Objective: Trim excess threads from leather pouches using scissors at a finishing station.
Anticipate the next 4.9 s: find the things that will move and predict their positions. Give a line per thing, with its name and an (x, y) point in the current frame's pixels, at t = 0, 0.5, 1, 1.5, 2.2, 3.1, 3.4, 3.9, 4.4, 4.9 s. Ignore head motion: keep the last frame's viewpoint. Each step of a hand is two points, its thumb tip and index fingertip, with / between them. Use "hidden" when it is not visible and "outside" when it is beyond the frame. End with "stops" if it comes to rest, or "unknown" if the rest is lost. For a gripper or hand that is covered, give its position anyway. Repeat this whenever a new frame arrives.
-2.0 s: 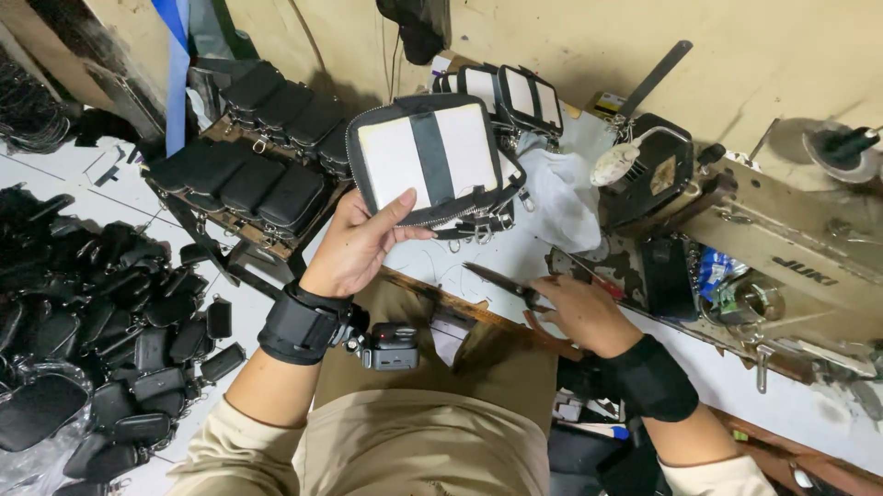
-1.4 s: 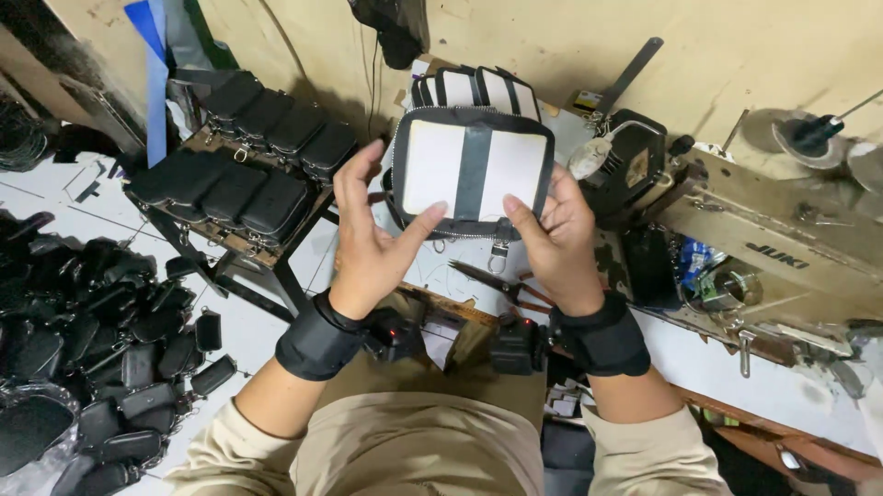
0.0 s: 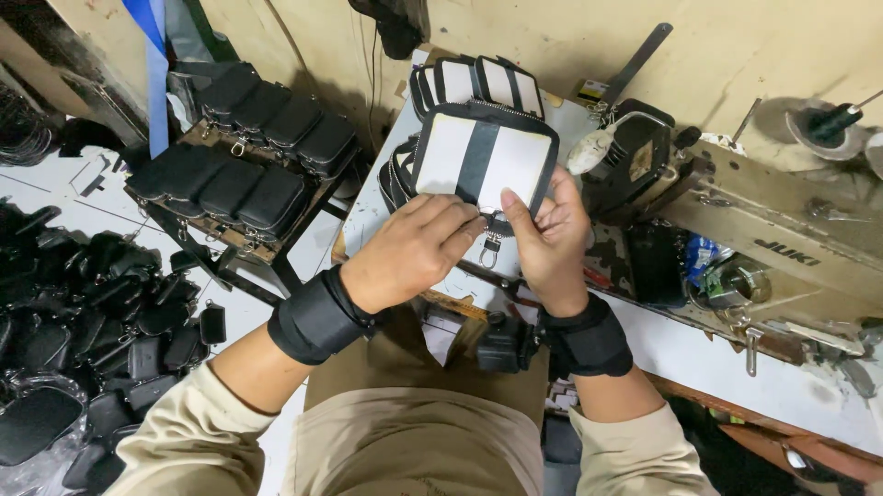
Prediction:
white and black zipper pouch with a dark stripe: (483, 164) (483, 159) (490, 160) (496, 154) (493, 154) (461, 162) (464, 165) (466, 162) (466, 169) (461, 170)
left hand: (472, 230)/(476, 226) (472, 221)/(467, 217) (476, 226)/(478, 221) (435, 186)/(450, 180) (450, 197)/(445, 184) (442, 195)/(437, 183) (438, 196)/(433, 184) (427, 196)/(422, 185) (428, 201)/(422, 193) (427, 200)/(421, 193)
right hand: (509, 191)/(528, 161) (508, 190)/(529, 159) (517, 186)/(539, 158) (527, 183)/(548, 153) (528, 185)/(550, 144) (491, 211)/(494, 218) (496, 219)/(491, 213) (501, 232)/(506, 218) (509, 229)/(506, 228) (495, 235)/(494, 227)

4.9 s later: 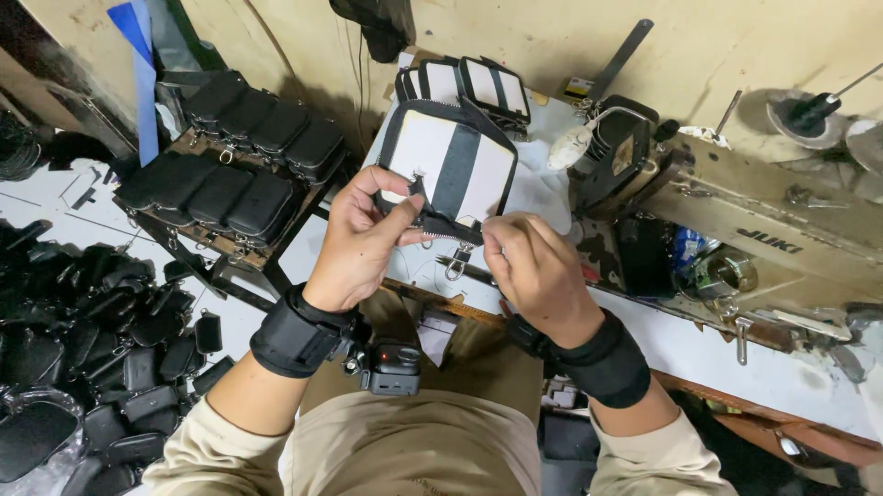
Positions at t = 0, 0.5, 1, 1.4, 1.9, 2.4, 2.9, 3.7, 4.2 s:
white and black zipper pouch with a dark stripe: (448, 168) (446, 173) (443, 171) (445, 172) (454, 177) (448, 180) (443, 180) (447, 191) (445, 196)
left hand: (416, 199)/(410, 192) (410, 202)/(404, 195) (412, 201)/(406, 194) (409, 200)/(403, 194) (417, 205)/(411, 199) (418, 208)/(412, 199) (414, 207)/(409, 197) (420, 208)/(416, 200) (442, 226)/(419, 194)
right hand: (484, 232)/(482, 224) (489, 229)/(486, 224) (485, 234)/(481, 221) (491, 232)/(493, 217) (503, 233)/(532, 211) (478, 238)/(483, 221) (473, 237)/(471, 231) (458, 247)/(453, 239) (472, 238)/(468, 236)

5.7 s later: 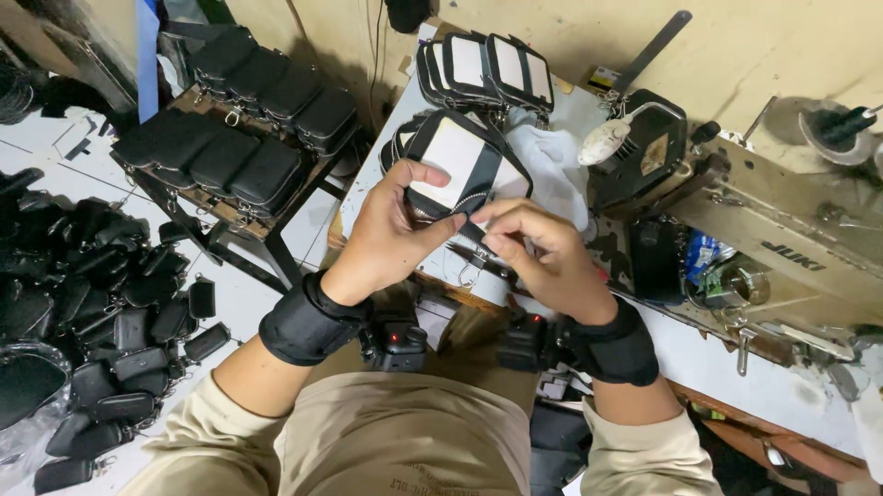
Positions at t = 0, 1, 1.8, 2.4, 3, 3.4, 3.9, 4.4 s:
white and black zipper pouch with a dark stripe: (465, 175) (459, 181) (460, 177) (458, 176) (457, 178) (444, 153) (445, 164) (454, 170)
left hand: (458, 215)/(443, 184) (457, 212)/(440, 185) (448, 210)/(435, 178) (453, 214)/(440, 180) (460, 215)/(442, 189) (430, 192)/(415, 159) (442, 204)/(427, 179) (445, 214)/(436, 181)
right hand: (491, 238)/(490, 246) (484, 230)/(487, 229) (491, 226)/(481, 221) (494, 237)/(478, 241) (496, 245)/(491, 255) (526, 233)/(510, 231) (466, 231)/(465, 217) (481, 237)/(476, 249)

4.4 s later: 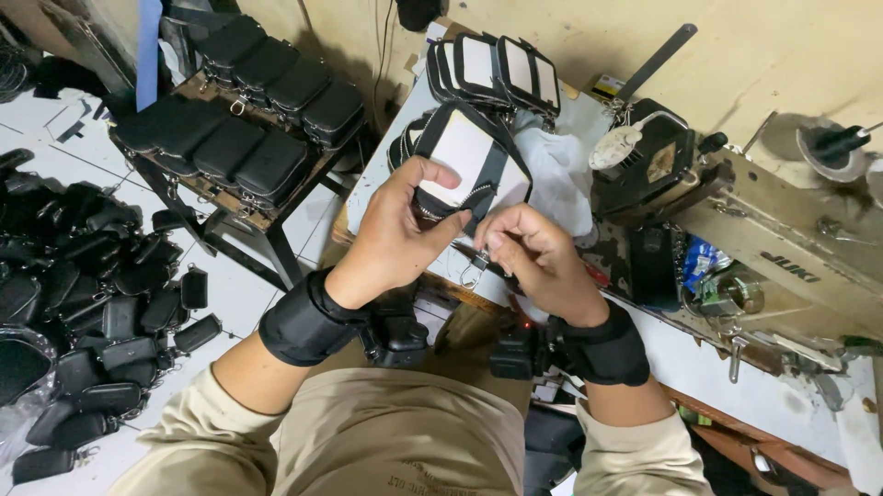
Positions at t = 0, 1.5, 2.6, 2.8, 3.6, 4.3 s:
white and black zipper pouch with a dark stripe: (469, 168) (466, 175) (452, 181) stops
right hand: (493, 236)/(487, 247) (483, 243)/(483, 241) (485, 235)/(481, 236) stops

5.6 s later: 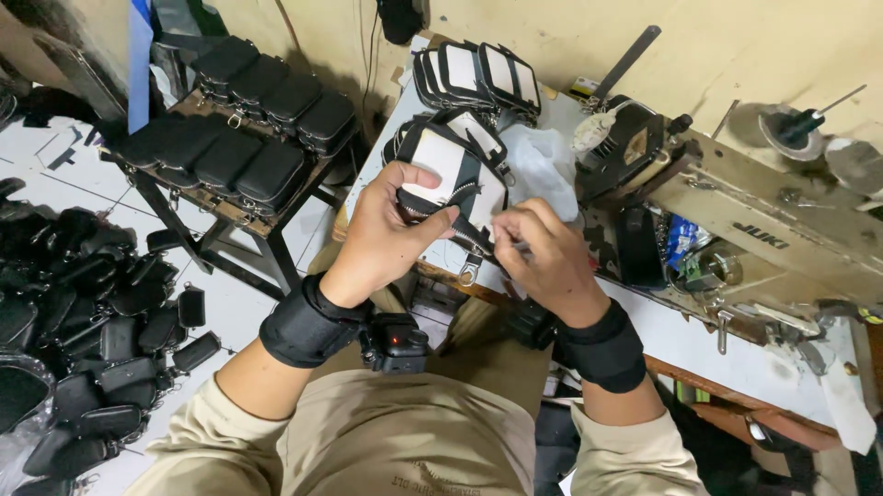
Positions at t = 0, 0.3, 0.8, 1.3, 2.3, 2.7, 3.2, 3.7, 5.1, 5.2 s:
white and black zipper pouch with a dark stripe: (453, 182) (450, 185) (451, 191) (441, 191) (426, 176) (434, 181) (430, 185) (432, 186) (481, 214) (471, 218)
scissors with reddish handles: (486, 259) (486, 259) (486, 259) (486, 259) (513, 288) (523, 267) (510, 264) (508, 263) (537, 257) (537, 257)
left hand: (448, 207)/(433, 181) (447, 217)/(434, 186) (445, 221)/(430, 191) (437, 213)/(420, 186) (421, 183)/(401, 171) (429, 192)/(411, 177) (424, 198)/(408, 182) (428, 201)/(410, 184) (459, 274)/(451, 203) (454, 248)/(430, 159)
right hand: (495, 227)/(494, 222) (479, 237)/(480, 236) (490, 238)/(491, 236) (511, 223)/(505, 218) (531, 319)/(531, 285) (533, 305)/(526, 261) (523, 301)/(512, 259) (518, 296)/(506, 254) (512, 204)/(518, 173) (510, 208)/(509, 180)

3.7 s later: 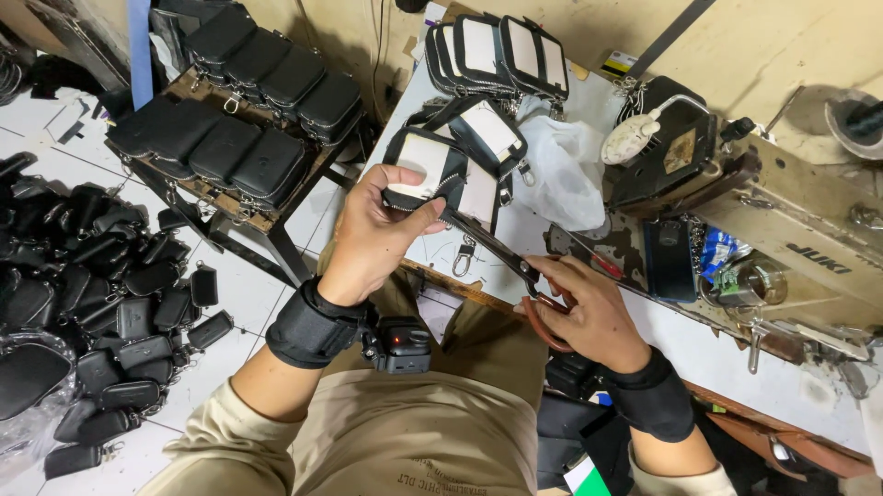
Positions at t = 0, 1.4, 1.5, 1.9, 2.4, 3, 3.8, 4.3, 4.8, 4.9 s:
white and black zipper pouch with a dark stripe: (441, 183) (496, 217) (484, 224) (470, 247) (473, 252) (476, 259) (470, 264) stops
scissors with reddish handles: (524, 271) (558, 281) stops
left hand: (436, 201)/(418, 180) (468, 289)/(462, 207) (462, 263)/(438, 155) (476, 219)/(478, 205) (482, 222)/(485, 212) (486, 232)/(491, 221) (490, 232)/(492, 227) (486, 227)/(487, 228) (483, 222)/(486, 224) (483, 218)/(485, 223)
right hand: (535, 303)/(523, 258) (532, 204)/(541, 168) (529, 210)/(530, 178) (527, 207)/(531, 196) (521, 218)/(522, 202) (523, 205)/(514, 202) (514, 224)/(509, 221) (509, 218)/(506, 218) (510, 218)/(512, 236) (496, 221)/(495, 221)

